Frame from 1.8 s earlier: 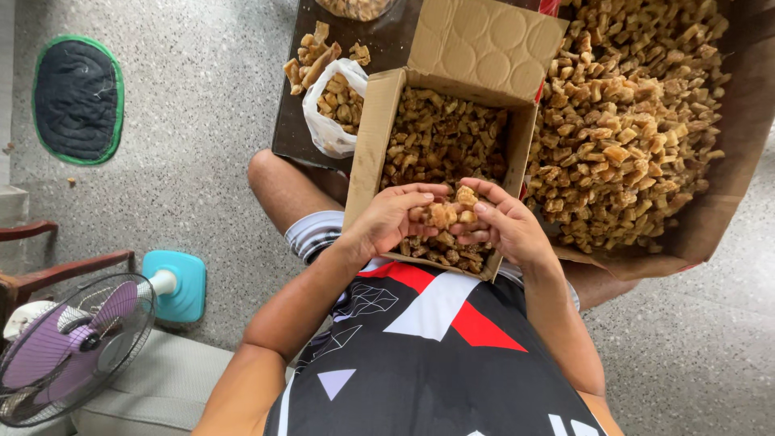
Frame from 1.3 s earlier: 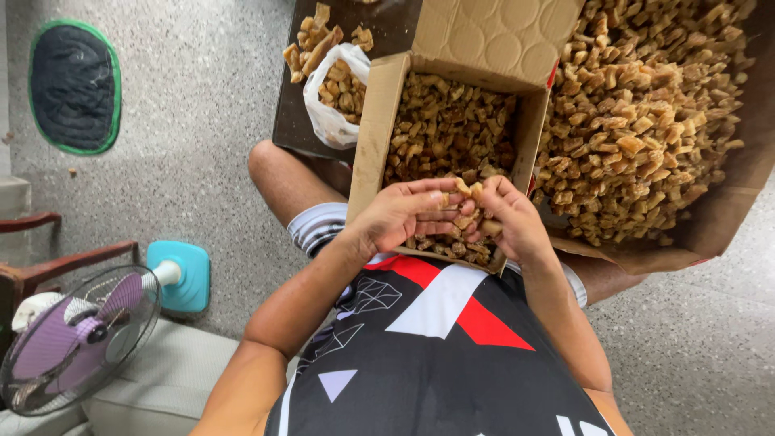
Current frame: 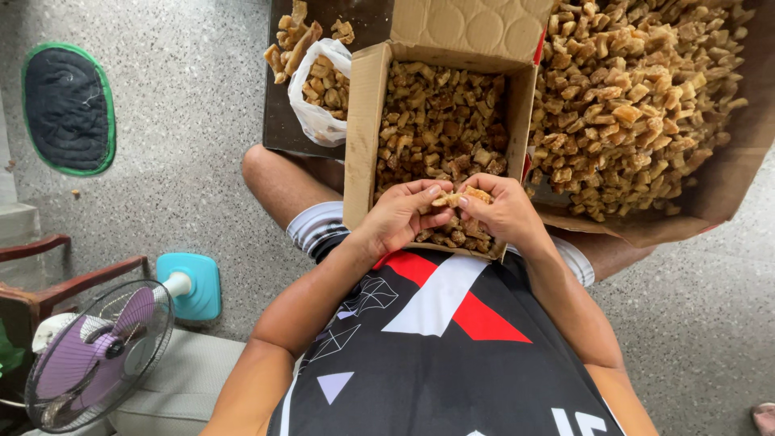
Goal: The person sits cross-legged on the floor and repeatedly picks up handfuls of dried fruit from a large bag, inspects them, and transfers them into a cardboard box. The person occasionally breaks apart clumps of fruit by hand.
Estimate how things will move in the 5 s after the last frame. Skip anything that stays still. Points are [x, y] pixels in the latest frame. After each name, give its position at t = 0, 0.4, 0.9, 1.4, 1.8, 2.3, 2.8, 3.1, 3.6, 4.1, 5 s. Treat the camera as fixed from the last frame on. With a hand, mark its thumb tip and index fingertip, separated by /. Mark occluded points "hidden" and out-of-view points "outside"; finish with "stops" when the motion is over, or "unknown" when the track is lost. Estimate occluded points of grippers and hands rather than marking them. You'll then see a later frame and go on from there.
handful of dried fruit pieces: [460, 200] [452, 199] [459, 198] [478, 195] hidden hidden hidden hidden hidden hidden hidden
left hand: [434, 187]/[448, 188] [423, 171]/[440, 179] [411, 169]/[425, 165] [447, 147]/[452, 133] [443, 89]/[442, 94] [392, 136]/[401, 126] [374, 130]/[375, 128] [430, 180]/[424, 151] [423, 158]/[434, 166] [428, 164]/[431, 150] [418, 177]/[431, 150]
right hand: [461, 197]/[459, 199] [482, 169]/[453, 175] [483, 174]/[451, 168] [498, 164]/[465, 163] [598, 139]/[658, 98] [425, 216]/[436, 156] [446, 234]/[447, 164] [423, 203]/[426, 162] [479, 159]/[456, 148] [481, 165]/[468, 144] [507, 170]/[479, 151]

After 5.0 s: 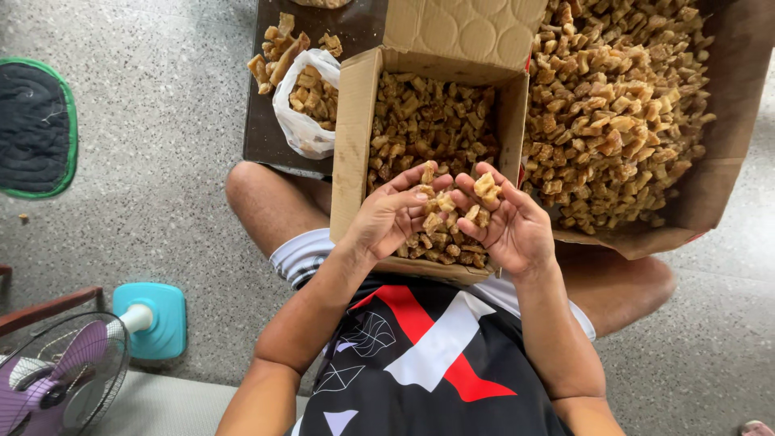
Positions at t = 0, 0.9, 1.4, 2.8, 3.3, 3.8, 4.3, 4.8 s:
handful of dried fruit pieces: [460, 197] [429, 200] [446, 206] hidden hidden hidden hidden hidden
left hand: [421, 192]/[433, 165] [422, 203]/[415, 178] [431, 197]/[435, 193] [420, 196]/[419, 163] [421, 168]/[436, 168] [403, 180]/[424, 170] [418, 190]/[422, 179] [434, 194]/[439, 193]
right hand: [511, 183]/[481, 166] [437, 215]/[439, 187] [446, 211]/[455, 202] [445, 224]/[446, 154] [465, 192]/[458, 161] [499, 170]/[472, 159] [481, 193]/[475, 156] [485, 201]/[458, 167]

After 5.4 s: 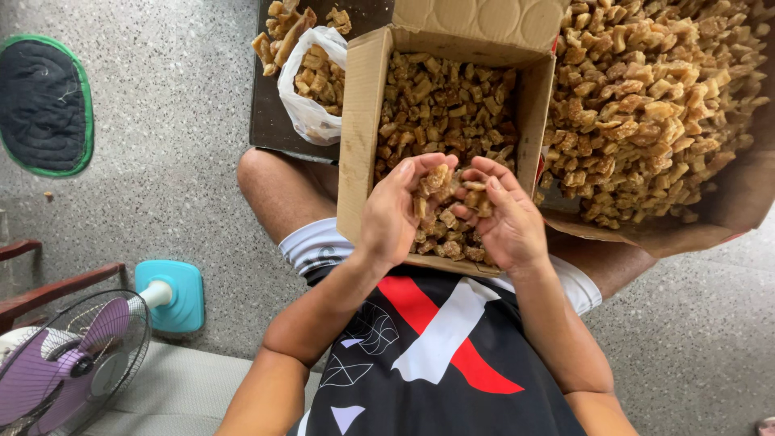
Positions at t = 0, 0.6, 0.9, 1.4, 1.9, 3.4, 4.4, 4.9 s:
handful of dried fruit pieces: [451, 194] [612, 163] hidden hidden hidden hidden hidden hidden
handful of dried fruit pieces: hidden hidden hidden hidden [443, 205] [456, 197] [472, 207] [694, 105]
left hand: [406, 159]/[441, 152] [407, 183]/[433, 181] [430, 204]/[434, 184] [419, 198]/[417, 168] [436, 199]/[440, 176] [407, 172]/[437, 168] [454, 215]/[486, 191] [416, 188]/[440, 173]
right hand: [496, 179]/[476, 163] [665, 127]/[626, 132] [641, 120]/[675, 79] [432, 188]/[437, 144] [443, 214]/[444, 177] [503, 176]/[479, 159] [489, 183]/[465, 172] [653, 125]/[691, 101]

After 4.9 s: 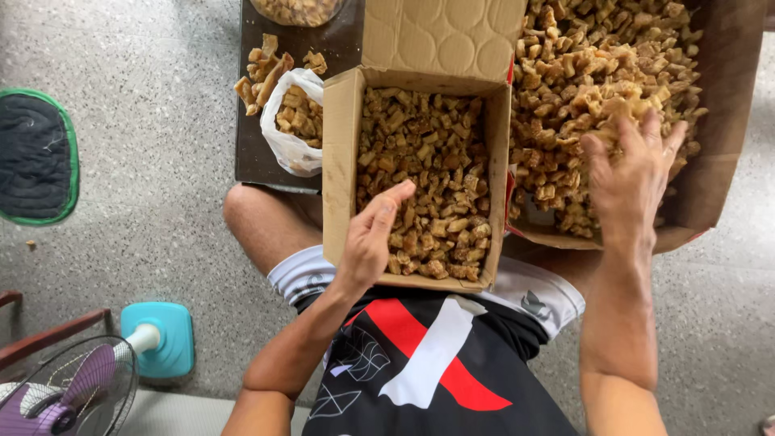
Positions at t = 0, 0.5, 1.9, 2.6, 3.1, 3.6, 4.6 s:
handful of dried fruit pieces: hidden hidden [443, 202] [444, 206] [431, 209] [420, 223] hidden
left hand: [389, 204]/[411, 189] [409, 200]/[418, 184] [392, 189]/[409, 177] [403, 220]/[414, 184] [380, 194]/[405, 182] [387, 211]/[424, 202] [429, 220]/[421, 206]
right hand: [596, 132]/[624, 108] [446, 149]/[458, 118] [490, 174]/[464, 167] [474, 210]/[461, 167] [491, 181]/[461, 175] [445, 194]/[420, 189] [452, 263]/[440, 194]

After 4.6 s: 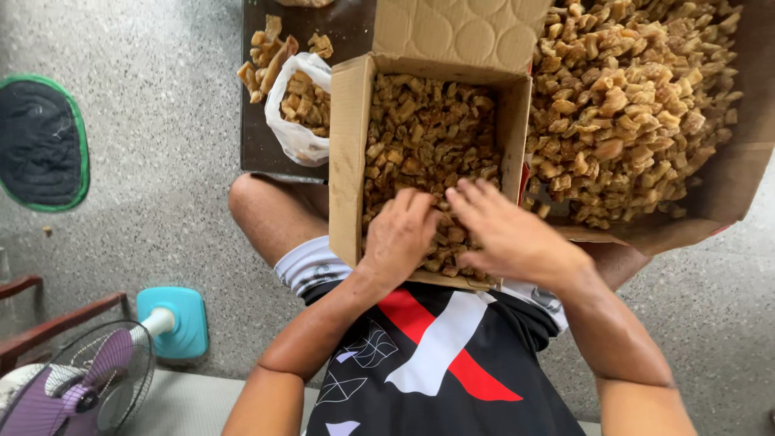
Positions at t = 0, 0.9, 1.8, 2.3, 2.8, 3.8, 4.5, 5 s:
handful of dried fruit pieces: hidden [442, 199] [450, 194] [462, 194] [456, 198] hidden hidden hidden
left hand: [440, 211]/[431, 197] [401, 175]/[424, 168] [405, 187]/[426, 167] [418, 193]/[422, 170] [416, 196]/[423, 167] [427, 218]/[430, 196] [423, 223]/[426, 200] [416, 217]/[423, 198]
right hand: [461, 257]/[452, 185] [473, 196]/[451, 162] [490, 184]/[475, 155] [498, 171]/[466, 153] [482, 179]/[461, 161] [591, 124]/[624, 79] [414, 139]/[442, 116] [425, 190]/[427, 154]

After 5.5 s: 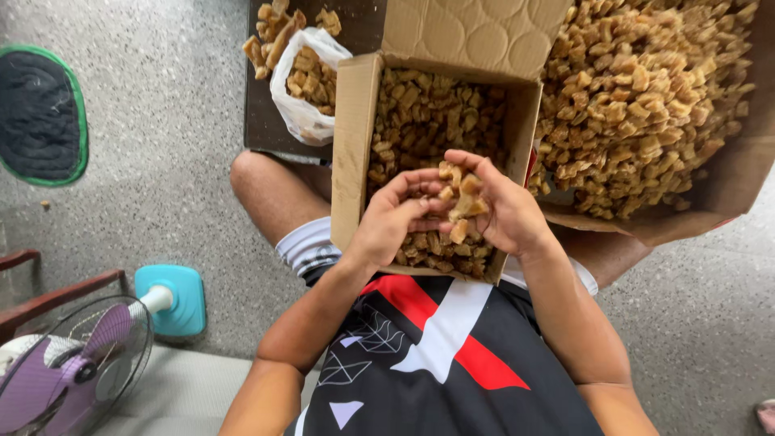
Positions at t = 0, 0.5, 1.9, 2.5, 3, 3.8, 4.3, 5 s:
handful of dried fruit pieces: [461, 201] [457, 213] [450, 206] [438, 208] [450, 211] [453, 213] [567, 169] hidden
left hand: [426, 199]/[437, 175] [428, 190]/[441, 181] [428, 202]/[440, 172] [430, 195]/[444, 176] [406, 182]/[418, 172] [422, 189]/[443, 176] [416, 188]/[428, 171] [405, 194]/[409, 166]
right hand: [485, 157]/[448, 154] [480, 177]/[435, 175] [460, 207]/[452, 192] [448, 219]/[438, 198] [488, 177]/[442, 175] [491, 188]/[461, 181] [590, 134]/[578, 149] [445, 256]/[413, 212]

